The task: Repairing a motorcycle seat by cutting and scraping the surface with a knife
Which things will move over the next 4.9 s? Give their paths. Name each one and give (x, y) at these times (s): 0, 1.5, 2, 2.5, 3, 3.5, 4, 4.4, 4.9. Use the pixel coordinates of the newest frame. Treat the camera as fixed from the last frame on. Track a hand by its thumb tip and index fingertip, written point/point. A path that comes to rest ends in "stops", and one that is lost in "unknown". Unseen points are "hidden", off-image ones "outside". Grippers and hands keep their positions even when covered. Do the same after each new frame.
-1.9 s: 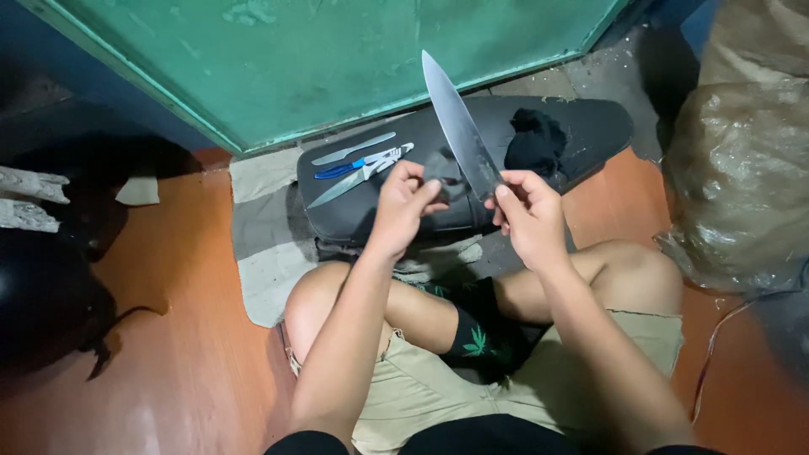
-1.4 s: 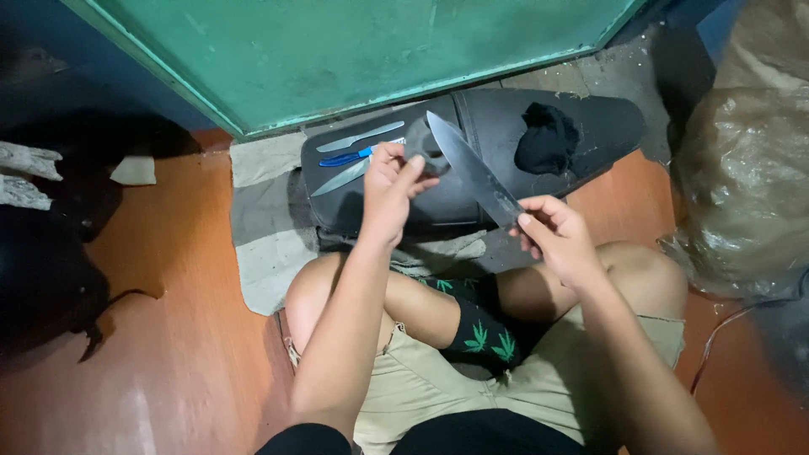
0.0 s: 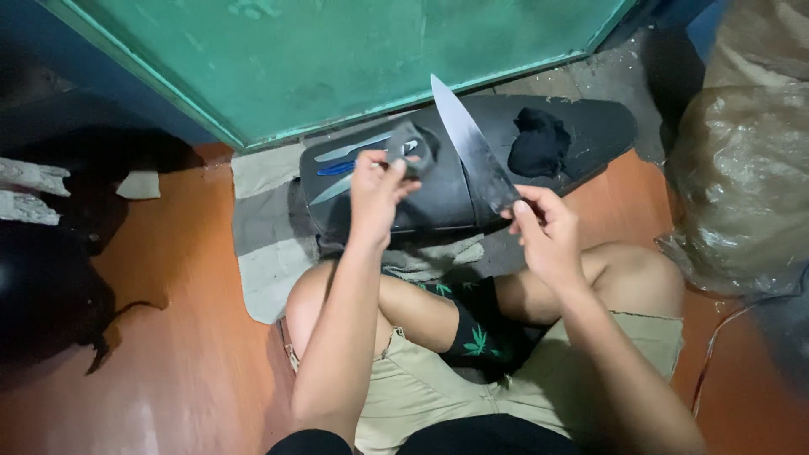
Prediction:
large kitchen knife with dark handle: (482, 161) (462, 174) (483, 166) (473, 185) (486, 159) (477, 178) (481, 160) (478, 180) (475, 152)
grey ring-shaped sharpening stone: (412, 147) (413, 139) (408, 146) (423, 162) (425, 152) (400, 140) (436, 165) (419, 153) (423, 152)
left hand: (400, 160)/(391, 155) (397, 159)/(386, 157) (398, 160)/(389, 155) (413, 170)/(404, 165) (409, 167)/(396, 163) (387, 156)/(379, 153) (425, 174)/(418, 167) (409, 164)/(402, 160) (409, 166)/(399, 161)
right hand: (520, 204)/(511, 188) (495, 213)/(492, 196) (520, 209)/(510, 200) (515, 217)/(504, 208) (521, 202)/(515, 184) (517, 214)/(512, 195) (523, 201)/(513, 185) (520, 212)/(511, 197) (508, 195)/(499, 174)

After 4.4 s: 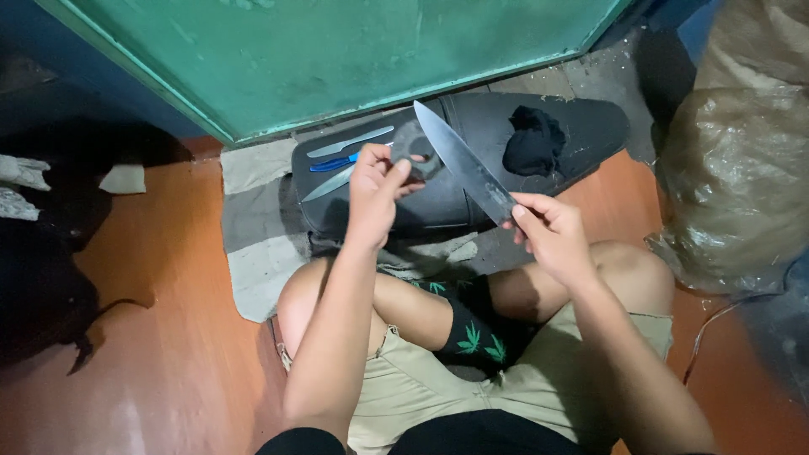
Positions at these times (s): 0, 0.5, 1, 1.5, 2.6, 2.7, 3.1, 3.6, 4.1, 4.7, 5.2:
large kitchen knife with dark handle: (475, 178) (474, 150) (451, 167) (476, 152) (445, 140) (435, 144) (442, 179) (527, 189) (523, 203) (427, 153) (411, 154)
grey ring-shaped sharpening stone: (416, 149) (420, 148) (412, 160) (401, 139) (426, 158) (431, 172) (385, 133) (420, 157) (417, 168) hidden hidden
left hand: (406, 161)/(399, 157) (406, 162)/(395, 157) (406, 160)/(396, 156) (388, 154)/(381, 151) (417, 167)/(409, 162) (426, 172)/(416, 166) (372, 151)/(364, 151) (413, 167)/(403, 163) (418, 178)/(395, 161) (442, 189)/(440, 181) (408, 172)/(406, 163)
right hand: (517, 211)/(508, 195) (506, 193)/(497, 172) (477, 206)/(475, 184) (510, 196)/(501, 178) (483, 191)/(479, 169) (473, 190)/(469, 168) (476, 216)/(471, 197) (538, 226)/(532, 214) (534, 244)/(525, 226) (444, 221)/(445, 185) (506, 175)/(515, 150)

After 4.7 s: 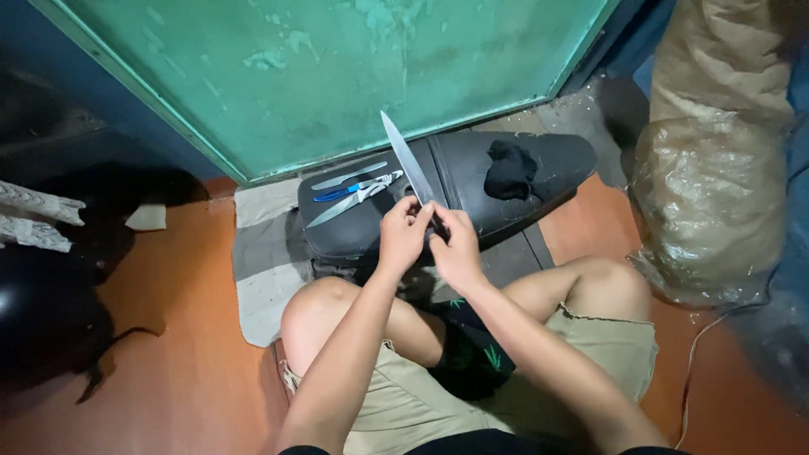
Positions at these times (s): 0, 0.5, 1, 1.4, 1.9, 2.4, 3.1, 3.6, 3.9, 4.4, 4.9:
large kitchen knife with dark handle: (415, 177) (401, 179) (416, 200) (468, 206) (452, 194) (448, 188) (456, 192) (459, 193) (455, 193) (466, 191) (470, 207)
black cloth rag: (511, 169) (509, 165) (495, 176) (500, 206) (503, 201) (471, 201) (502, 184) (487, 186) (500, 191) (537, 168) (502, 178)
left hand: (429, 207)/(427, 201) (398, 194)/(398, 189) (408, 220)/(418, 208) (457, 230)/(465, 219) (436, 224)/(446, 206) (436, 215)/(445, 198) (438, 219)/(450, 204) (440, 219)/(454, 206) (436, 216)/(450, 205) (439, 220)/(456, 207) (447, 227)/(463, 215)
right hand: (433, 236)/(431, 203) (485, 194)/(491, 171) (495, 193)/(510, 167) (500, 241)/(514, 201) (504, 223)/(515, 187) (486, 222)/(482, 183) (509, 201)/(514, 162) (500, 206)/(501, 166) (505, 207)/(515, 167) (537, 179)/(558, 144) (511, 196)/(520, 155)

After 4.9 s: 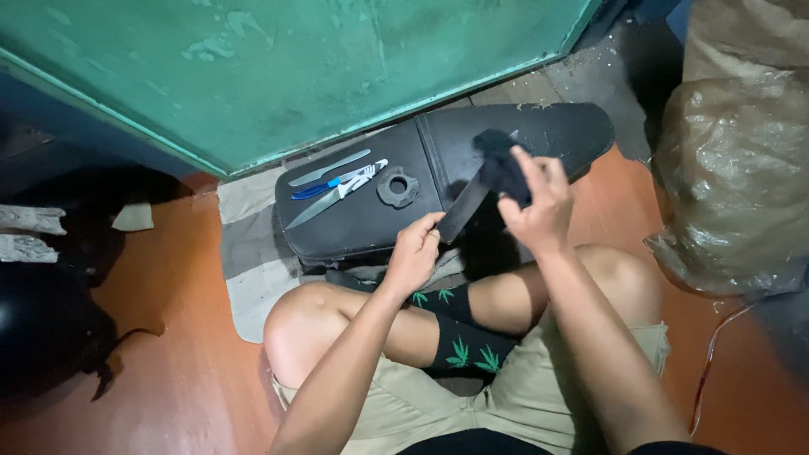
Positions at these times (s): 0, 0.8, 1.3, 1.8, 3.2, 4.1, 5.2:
large kitchen knife with dark handle: (460, 210) (467, 212) (449, 181) (438, 190) (412, 179) (389, 165) (426, 168)
black cloth rag: (502, 167) (521, 160) (440, 220) (464, 203) (455, 206) (438, 227) (440, 209)
left hand: (434, 233)/(452, 220) (439, 234)/(456, 223) (419, 231)/(433, 221) (423, 221)/(435, 204) (401, 213)/(409, 196) (380, 206)/(388, 185) (402, 215)/(413, 194)
right hand: (506, 197)/(515, 152) (524, 189)/(535, 142) (451, 247)/(441, 213) (478, 236)/(476, 192) (470, 232)/(464, 194) (452, 249)/(436, 210) (454, 245)/(446, 201)

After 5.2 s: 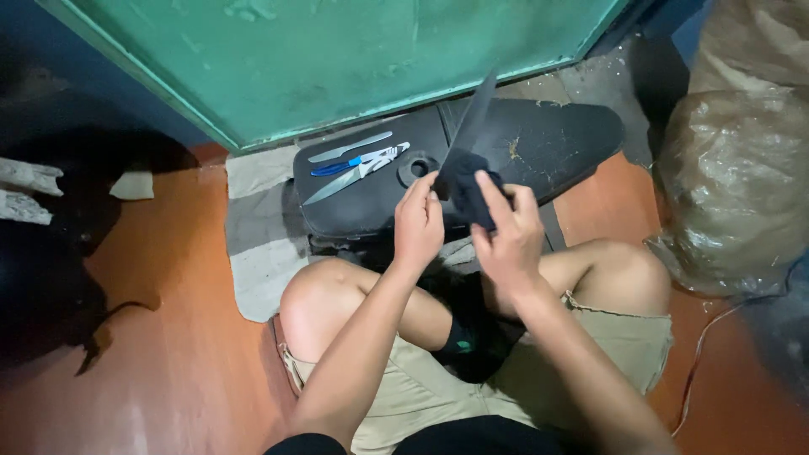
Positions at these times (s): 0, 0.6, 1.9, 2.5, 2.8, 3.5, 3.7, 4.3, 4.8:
large kitchen knife with dark handle: (458, 145) (453, 122) (465, 177) (463, 169) (440, 159) (472, 155) (483, 147) (462, 181) (463, 181)
black cloth rag: (470, 186) (449, 169) (534, 79) (564, 108) (561, 167) (492, 193) (473, 190) (501, 162) (504, 155)
left hand: (430, 190)/(442, 171) (421, 196)/(432, 177) (438, 203)/(452, 186) (437, 205)/(454, 202) (433, 197)/(443, 181) (450, 207)/(429, 161) (441, 214)/(433, 161) (438, 218)/(432, 166) (440, 219)/(444, 166)
right hand: (479, 224)/(480, 176) (465, 203)/(459, 159) (543, 116)/(556, 52) (565, 137)/(582, 91) (566, 184)/(575, 150) (498, 225)/(501, 178) (483, 223)/(473, 179) (508, 191)/(499, 153) (511, 183)/(502, 147)

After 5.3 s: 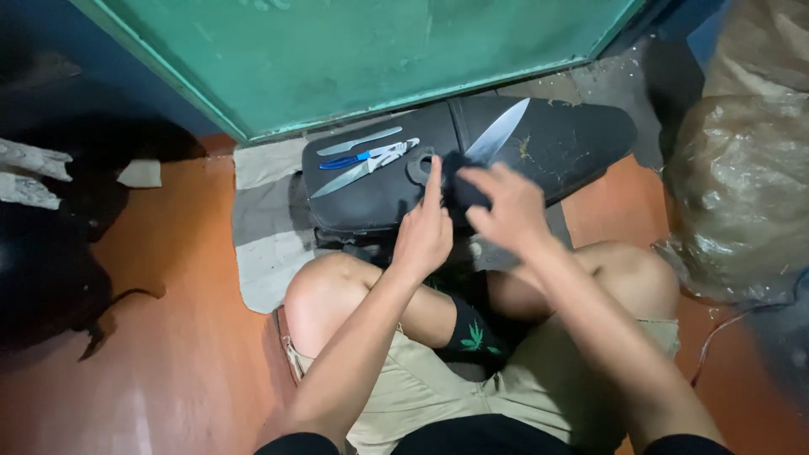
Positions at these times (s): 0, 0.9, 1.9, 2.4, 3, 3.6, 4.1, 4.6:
large kitchen knife with dark handle: (482, 149) (476, 170) (492, 135) (491, 138) (494, 155) (511, 159) (501, 163) (509, 168)
black cloth rag: (466, 186) (571, 116) (522, 145) (498, 171) (509, 182) (508, 182) (539, 174) (532, 169)
left hand: (439, 216)/(433, 161) (444, 216)/(425, 160) (472, 206)/(483, 206) (464, 200)/(472, 225) (459, 203)/(460, 220) (474, 211)/(477, 229) (463, 207)/(468, 218) (468, 211)/(473, 230)
right hand: (473, 210)/(462, 175) (562, 131)/(590, 100) (499, 145)/(516, 144) (472, 174)/(476, 165) (491, 189)/(498, 182) (500, 163)/(503, 173) (531, 153)/(555, 169) (520, 153)/(528, 155)

